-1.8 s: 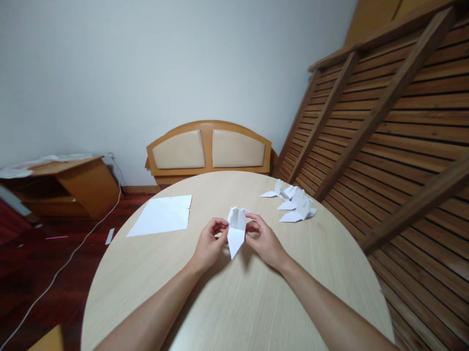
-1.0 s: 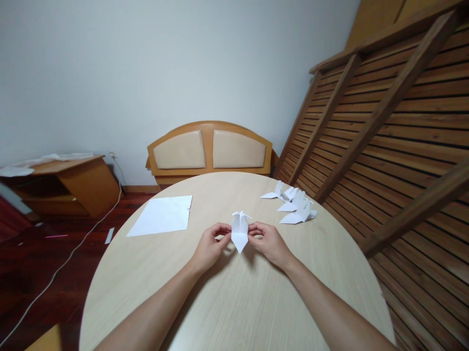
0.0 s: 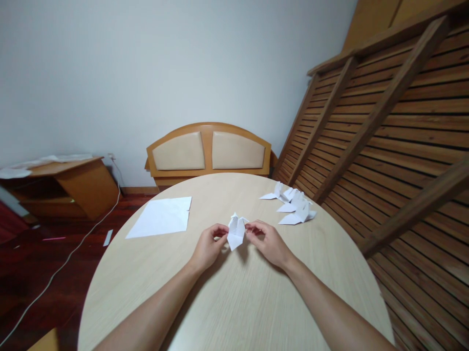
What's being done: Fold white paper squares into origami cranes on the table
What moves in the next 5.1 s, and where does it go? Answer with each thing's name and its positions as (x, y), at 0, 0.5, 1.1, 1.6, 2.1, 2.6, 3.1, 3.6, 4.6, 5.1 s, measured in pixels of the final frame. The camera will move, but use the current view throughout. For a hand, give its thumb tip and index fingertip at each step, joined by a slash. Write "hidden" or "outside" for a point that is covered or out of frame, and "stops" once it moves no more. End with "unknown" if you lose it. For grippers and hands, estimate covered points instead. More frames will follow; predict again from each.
white origami crane: (236, 231) (241, 240) (271, 222) (299, 221) (306, 223) stops
white paper square: (163, 215) (163, 215) (163, 215) (163, 215) (163, 215) (163, 215) (160, 216) (193, 223) (242, 251) (243, 250)
left hand: (233, 235)/(232, 233) (233, 239)/(234, 228) (233, 247)/(235, 234) (232, 247)/(234, 234) (232, 247)/(234, 235) (233, 248)/(234, 234) (193, 224)/(185, 213) (223, 237)/(219, 233) (231, 247)/(231, 231) (231, 248)/(229, 230)
right hand: (246, 233)/(242, 230) (250, 225)/(250, 228) (278, 209)/(281, 212) (310, 215)/(312, 215) (313, 221)/(315, 221) (308, 213)/(324, 212) (242, 238)/(242, 223) (238, 235)/(239, 225) (236, 241)/(235, 226) (240, 238)/(244, 222)

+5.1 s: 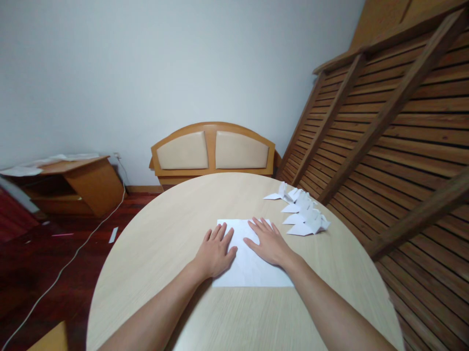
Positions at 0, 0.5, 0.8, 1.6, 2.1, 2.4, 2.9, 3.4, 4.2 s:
white paper square: (248, 251) (249, 260) (249, 263) (250, 272) (253, 273) (250, 268) (237, 239) (239, 231) (241, 227)
left hand: (235, 248)/(233, 230) (241, 257)/(240, 234) (240, 261)/(242, 236) (242, 270)/(246, 239) (243, 273)/(249, 242) (242, 265)/(244, 238) (233, 244)/(234, 229) (239, 256)/(235, 230) (216, 240)/(225, 238)
right hand: (244, 238)/(248, 222) (243, 241)/(244, 225) (250, 231)/(248, 226) (254, 232)/(255, 227) (256, 235)/(249, 229) (262, 226)/(258, 224) (244, 249)/(240, 231) (246, 269)/(242, 232) (257, 244)/(250, 233)

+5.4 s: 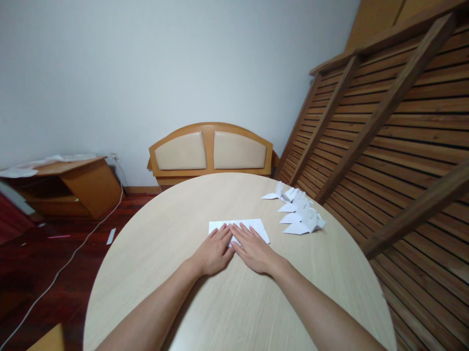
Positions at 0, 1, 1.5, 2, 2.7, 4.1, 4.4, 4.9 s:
left hand: (236, 248)/(237, 229) (232, 250)/(234, 230) (235, 254)/(232, 230) (235, 257)/(233, 232) (229, 248)/(232, 240) (232, 244)/(237, 225) (237, 252)/(241, 233) (237, 257)/(245, 241)
right hand: (232, 243)/(229, 226) (240, 246)/(235, 229) (251, 233)/(250, 222) (241, 253)/(237, 233) (239, 269)/(234, 237) (246, 233)/(250, 209) (241, 238)/(238, 219) (245, 237)/(245, 222)

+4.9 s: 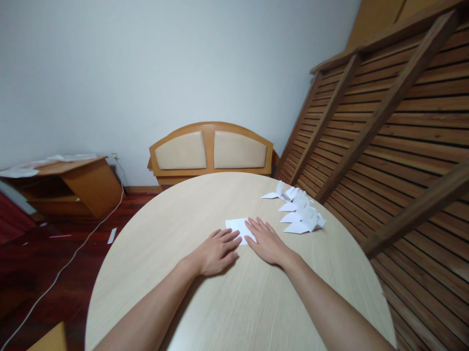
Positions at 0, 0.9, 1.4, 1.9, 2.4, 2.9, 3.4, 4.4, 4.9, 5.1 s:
left hand: (237, 256)/(245, 240) (234, 249)/(233, 229) (235, 249)/(230, 227) (225, 231)/(227, 218) (220, 222)/(223, 222) (217, 223)/(220, 221) (216, 225)/(223, 225) (216, 236)/(224, 237) (229, 242)/(233, 231) (232, 241)/(233, 231)
right hand: (245, 237)/(245, 222) (249, 235)/(251, 221) (249, 233)/(246, 219) (247, 227)/(240, 219) (252, 221)/(248, 220) (256, 221)/(252, 217) (253, 222)/(250, 222) (240, 244)/(239, 248) (242, 252)/(232, 243) (255, 248)/(241, 239)

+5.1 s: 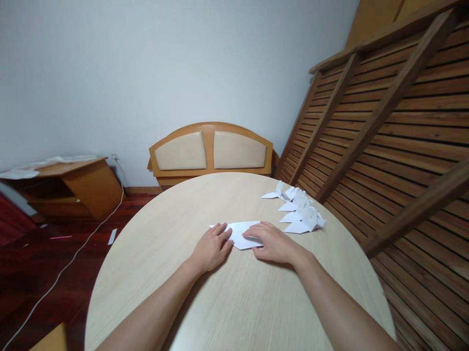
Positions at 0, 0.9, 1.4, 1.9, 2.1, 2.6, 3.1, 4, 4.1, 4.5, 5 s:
white paper square: (240, 234) (238, 235) (239, 237) (235, 233) (233, 231) (236, 235) (233, 235) (234, 234) (235, 235) (233, 243) (236, 237)
left hand: (232, 241)/(233, 230) (235, 250)/(229, 227) (234, 252)/(233, 229) (238, 251)/(241, 232) (235, 252)/(239, 231) (240, 255)/(242, 234) (223, 237)/(216, 223) (224, 237)/(230, 229) (226, 239)/(234, 235) (229, 245)/(237, 244) (237, 256)/(237, 244)
right hand: (255, 248)/(241, 239) (254, 238)/(247, 226) (247, 234)/(241, 221) (239, 242)/(232, 226) (231, 252)/(230, 230) (240, 241)/(239, 224) (235, 249)/(236, 226) (244, 243)/(247, 235) (243, 245)/(247, 239) (246, 245)/(238, 241) (247, 241)/(242, 233)

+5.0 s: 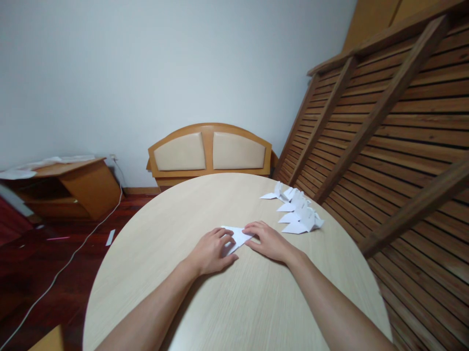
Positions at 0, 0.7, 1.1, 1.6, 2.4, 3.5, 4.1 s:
white paper square: (234, 238) (235, 234) (236, 233) (235, 232) (237, 227) (246, 247) (238, 242)
left hand: (236, 256)/(236, 245) (231, 242)/(235, 239) (231, 241)/(236, 238) (232, 243)/(236, 238) (221, 230)/(227, 219) (228, 238)/(244, 233) (221, 234)/(233, 221)
right hand: (246, 241)/(241, 233) (245, 236)/(243, 235) (242, 240)/(242, 235) (243, 236)/(243, 238) (246, 228)/(244, 209) (248, 218)/(249, 228) (246, 221)/(242, 227)

